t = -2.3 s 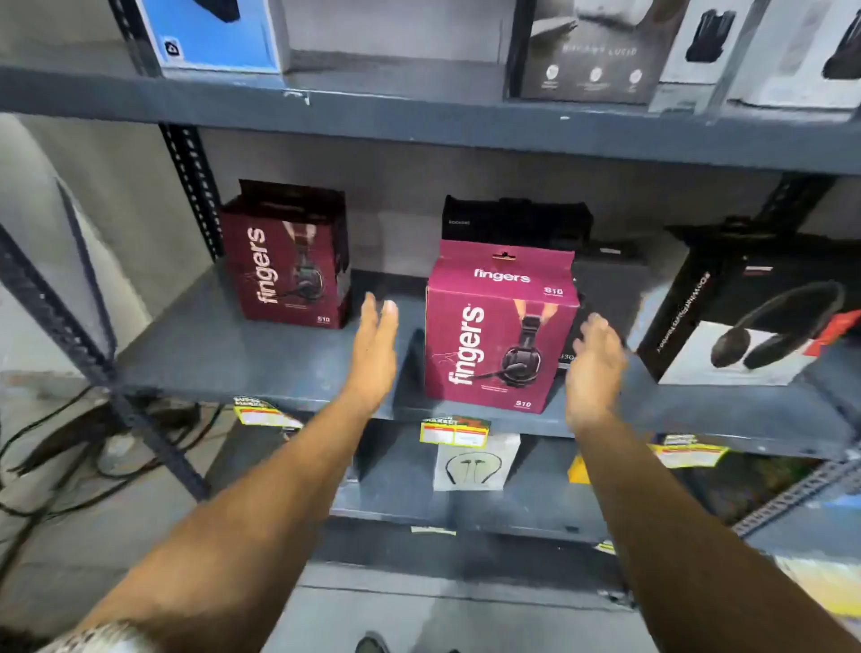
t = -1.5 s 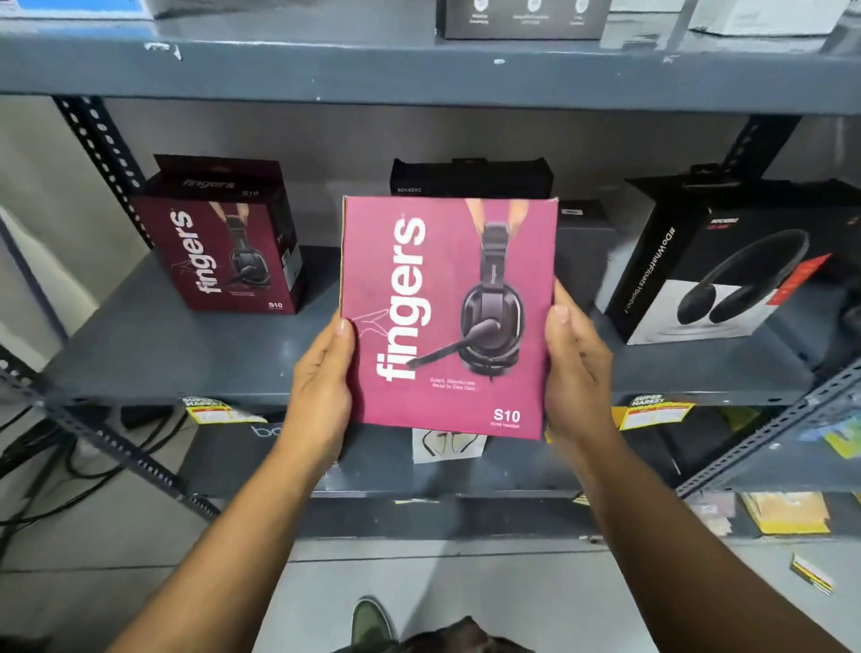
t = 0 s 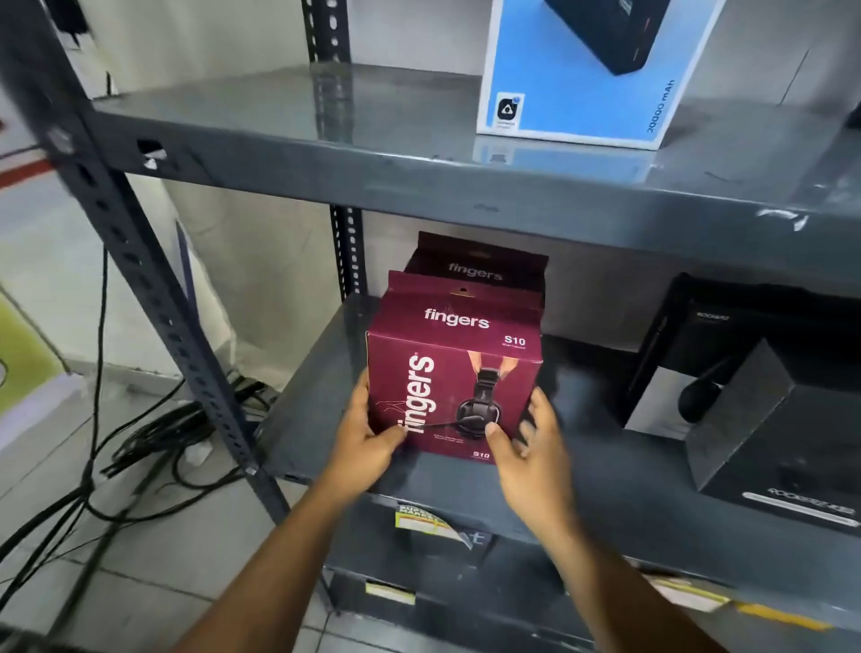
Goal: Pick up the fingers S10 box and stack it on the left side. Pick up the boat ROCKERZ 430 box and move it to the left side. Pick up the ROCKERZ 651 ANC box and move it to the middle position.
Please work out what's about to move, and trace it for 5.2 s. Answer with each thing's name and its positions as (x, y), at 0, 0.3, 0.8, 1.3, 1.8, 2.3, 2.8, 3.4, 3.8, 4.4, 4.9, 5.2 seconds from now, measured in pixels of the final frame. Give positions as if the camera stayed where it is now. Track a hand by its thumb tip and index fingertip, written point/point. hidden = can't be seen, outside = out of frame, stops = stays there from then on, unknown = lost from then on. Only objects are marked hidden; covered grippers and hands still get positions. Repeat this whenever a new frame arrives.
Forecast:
maroon fingers S10 headset box: (451, 377) (455, 374) (459, 369) (478, 368) stops
dark grey boAt ROCKERZ 430 box: (787, 438) (787, 438) (787, 438) (787, 438) (749, 425) (721, 447) (573, 423) (526, 409) (488, 412) stops
left hand: (404, 429)/(388, 367) (426, 433)/(403, 370) (421, 437)/(408, 387) (620, 550)/(552, 464) (776, 442)/(745, 418) (742, 468)/(754, 457) (600, 488)/(570, 465) (586, 521)/(501, 489) (857, 601)/(767, 531) outside outside outside
right hand: (485, 427)/(516, 388) (473, 430)/(511, 379) (483, 434)/(501, 379) (790, 505)/(842, 471) outside outside (727, 442)/(683, 426) (638, 412)/(624, 385) outside outside outside outside

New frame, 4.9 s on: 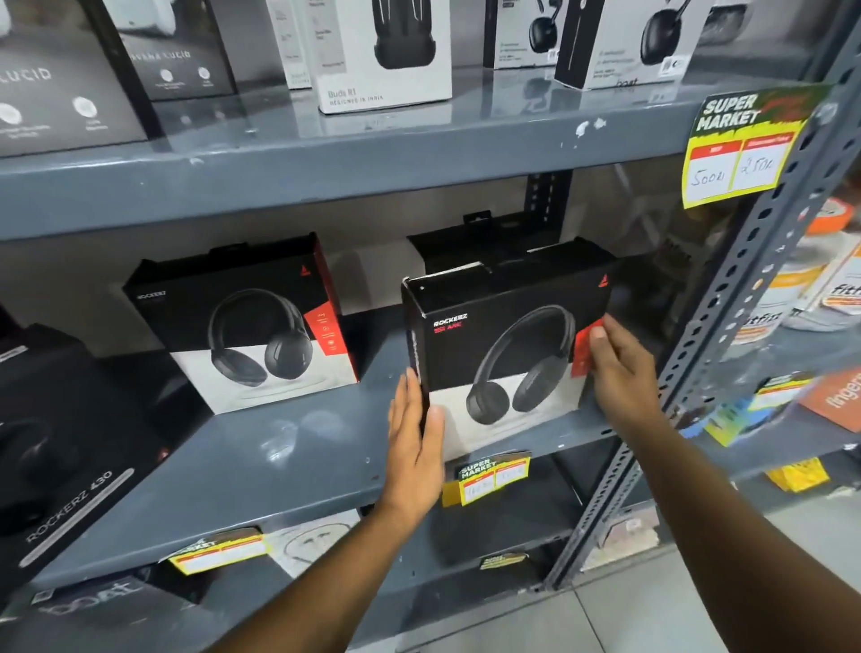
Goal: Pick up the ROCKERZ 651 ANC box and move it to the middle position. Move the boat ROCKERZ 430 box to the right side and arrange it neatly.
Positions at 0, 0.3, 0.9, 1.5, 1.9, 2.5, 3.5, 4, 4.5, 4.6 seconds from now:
dark grey boAt ROCKERZ 430 box: (61, 458) (61, 458) (61, 458) (61, 458) (61, 458) (56, 458) (26, 545) (110, 582) (352, 445) (447, 382)
black and white ROCKERZ ANC headphone box: (511, 353) (436, 401) (314, 403) (245, 367) (238, 369) (249, 358) stops
left hand: (433, 404)/(413, 365) (328, 438)/(350, 441) (196, 444)/(220, 422) (192, 440)/(172, 385) (176, 450)/(167, 405) outside outside unknown
right hand: (594, 330)/(574, 320) (530, 358)/(511, 348) (403, 361)/(389, 329) (315, 365)/(305, 321) (314, 372)/(333, 321) (108, 503)/(131, 432) (134, 524)/(132, 483) (252, 538)/(240, 498) (485, 428)/(478, 406) (529, 395)/(527, 382)

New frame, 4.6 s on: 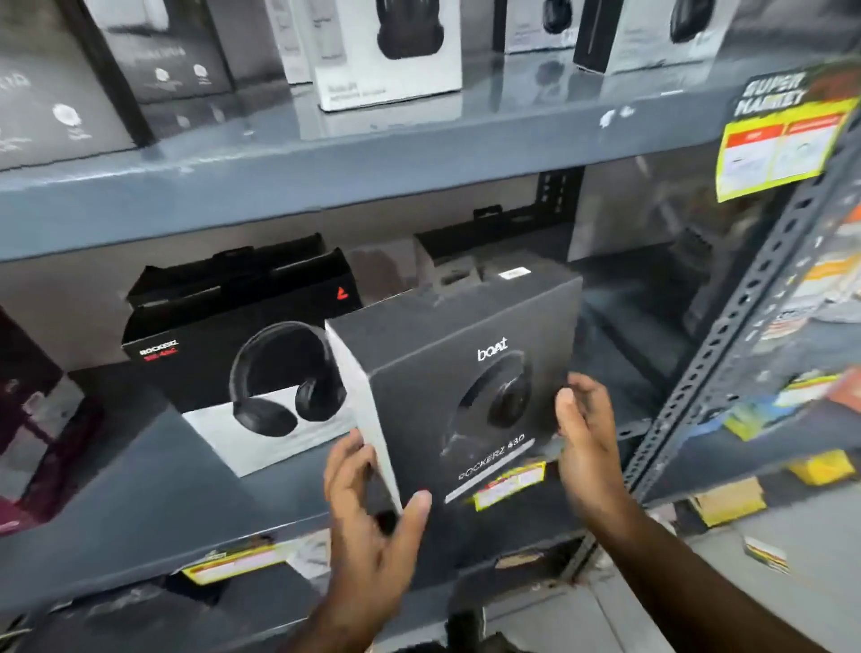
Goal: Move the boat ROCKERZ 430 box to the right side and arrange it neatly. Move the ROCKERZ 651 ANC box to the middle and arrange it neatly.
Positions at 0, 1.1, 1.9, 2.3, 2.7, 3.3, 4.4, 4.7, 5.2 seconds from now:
dark grey boAt ROCKERZ 430 box: (464, 384) (521, 324) (525, 326) (525, 318) stops
black and white ROCKERZ ANC headphone box: (249, 377) (249, 377) (249, 377) (249, 377) (249, 377) (286, 364) (258, 372) stops
left hand: (423, 492)/(365, 437) (484, 395)/(456, 344) (480, 406)/(447, 333) (426, 486)/(392, 418) (175, 474)/(148, 448) (220, 450)/(188, 374) (173, 386)/(197, 392) (174, 389)/(198, 388) (65, 489)/(85, 466)
right hand: (550, 397)/(548, 384) (607, 279)/(568, 295) (596, 284)/(565, 297) (534, 376)/(533, 362) (372, 401)/(370, 379) (389, 291)/(337, 307) (372, 323)/(338, 342) (374, 324)/(342, 337) (343, 377)/(373, 363)

